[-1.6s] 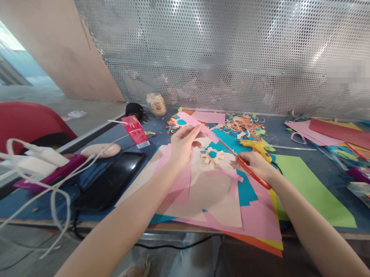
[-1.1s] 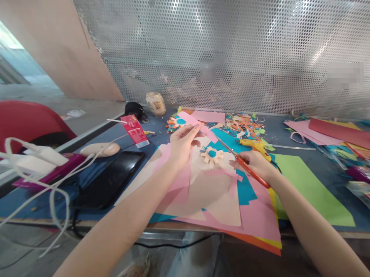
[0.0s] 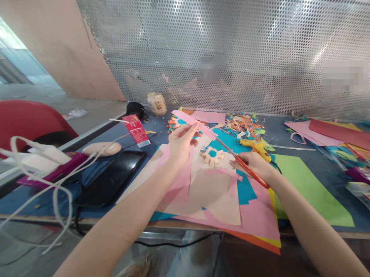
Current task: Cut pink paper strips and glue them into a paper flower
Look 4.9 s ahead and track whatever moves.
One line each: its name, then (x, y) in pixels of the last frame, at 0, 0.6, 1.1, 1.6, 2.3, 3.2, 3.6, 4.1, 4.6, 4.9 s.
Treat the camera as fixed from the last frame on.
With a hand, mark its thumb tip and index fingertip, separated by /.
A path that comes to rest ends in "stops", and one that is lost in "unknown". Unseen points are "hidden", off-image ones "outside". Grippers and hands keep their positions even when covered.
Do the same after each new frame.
pink paper strip: (195, 123) (198, 125) (198, 125) (198, 126) (201, 128) (202, 127) (203, 129) stops
left hand: (200, 124)/(198, 127) (201, 125)/(198, 128) (200, 125)/(198, 128) (200, 126)/(197, 127) (204, 128)/(201, 130) (205, 129)/(203, 132) (205, 129)/(204, 132) (207, 131)/(206, 134) (207, 130)/(206, 133) (204, 127)/(199, 128)

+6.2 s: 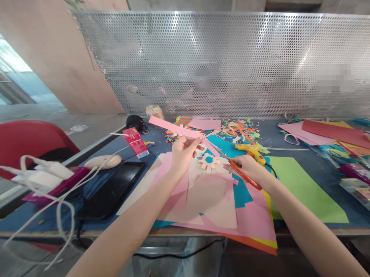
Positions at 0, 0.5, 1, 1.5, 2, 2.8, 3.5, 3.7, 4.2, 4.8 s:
pink paper strip: (186, 132) (199, 141) (197, 137) (200, 138) (198, 134) (205, 141) (206, 142) (206, 141) (208, 143) (205, 140)
left hand: (202, 139)/(199, 140) (203, 139)/(201, 142) (201, 137)/(200, 142) (202, 139)/(201, 144) (204, 139)/(203, 145) (207, 141)/(206, 147) (207, 142)/(206, 148) (208, 142)/(207, 148) (210, 143)/(207, 150) (202, 139)/(203, 144)

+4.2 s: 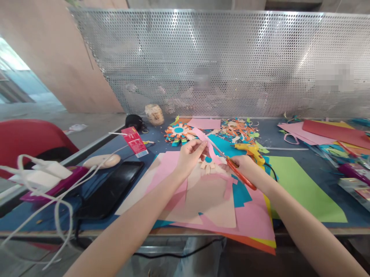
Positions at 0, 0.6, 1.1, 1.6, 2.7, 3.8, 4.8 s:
left hand: (209, 143)/(206, 149) (202, 139)/(202, 143) (205, 140)/(204, 145) (202, 139)/(202, 144) (207, 142)/(206, 147) (205, 140)/(203, 146) (202, 139)/(201, 144)

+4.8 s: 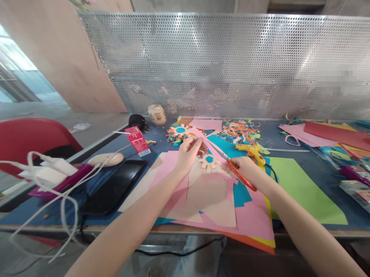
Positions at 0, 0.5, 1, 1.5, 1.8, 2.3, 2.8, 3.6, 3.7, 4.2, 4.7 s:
orange-handled scissors: (228, 162) (229, 162) (228, 162) (228, 162) (229, 162) (228, 162) (227, 161) (228, 162) (229, 162) (254, 144) (246, 145)
pink paper strip: (208, 144) (210, 145) (212, 147) (212, 149) (215, 152) (217, 154) (219, 156) (226, 167) (227, 169) (242, 175) (242, 175)
thin pink paper offcut: hidden hidden hidden hidden hidden hidden hidden (209, 137) (209, 137) (210, 137) (215, 130)
left hand: (203, 139)/(203, 144) (206, 141)/(205, 146) (210, 143)/(207, 148) (206, 140)/(205, 147) (209, 142)/(206, 149) (210, 143)/(208, 151) (211, 145)/(209, 152) (215, 148)/(212, 156) (214, 148)/(211, 156) (210, 152)/(209, 150) (226, 162)/(230, 160)
right hand: (220, 167)/(236, 173) (220, 166)/(235, 173) (219, 166)/(234, 173) (220, 167)/(233, 174) (219, 166)/(233, 174) (220, 167)/(235, 173) (220, 166)/(235, 172) (220, 165)/(235, 172) (220, 164)/(235, 171) (246, 139)/(245, 149) (240, 142)/(247, 152)

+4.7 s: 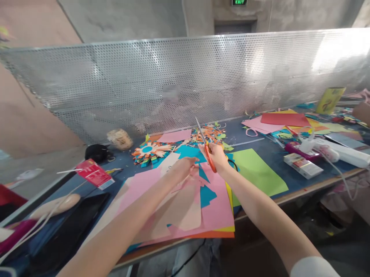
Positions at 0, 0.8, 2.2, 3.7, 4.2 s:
orange-handled scissors: (206, 148) (205, 146) (200, 150) (189, 164) (188, 163)
pink paper strip: (203, 182) (203, 182) (180, 148) (160, 153) (160, 153)
thin pink paper offcut: (178, 141) (185, 131) hidden hidden hidden
left hand: (195, 167)/(200, 164) (187, 127)/(183, 126) (173, 148)/(170, 148) (165, 160)/(163, 161) (163, 159)/(162, 160)
right hand: (199, 147)/(208, 154) (200, 147)/(209, 153) (196, 146)/(193, 166) (185, 160)/(185, 185) (184, 161)/(186, 183)

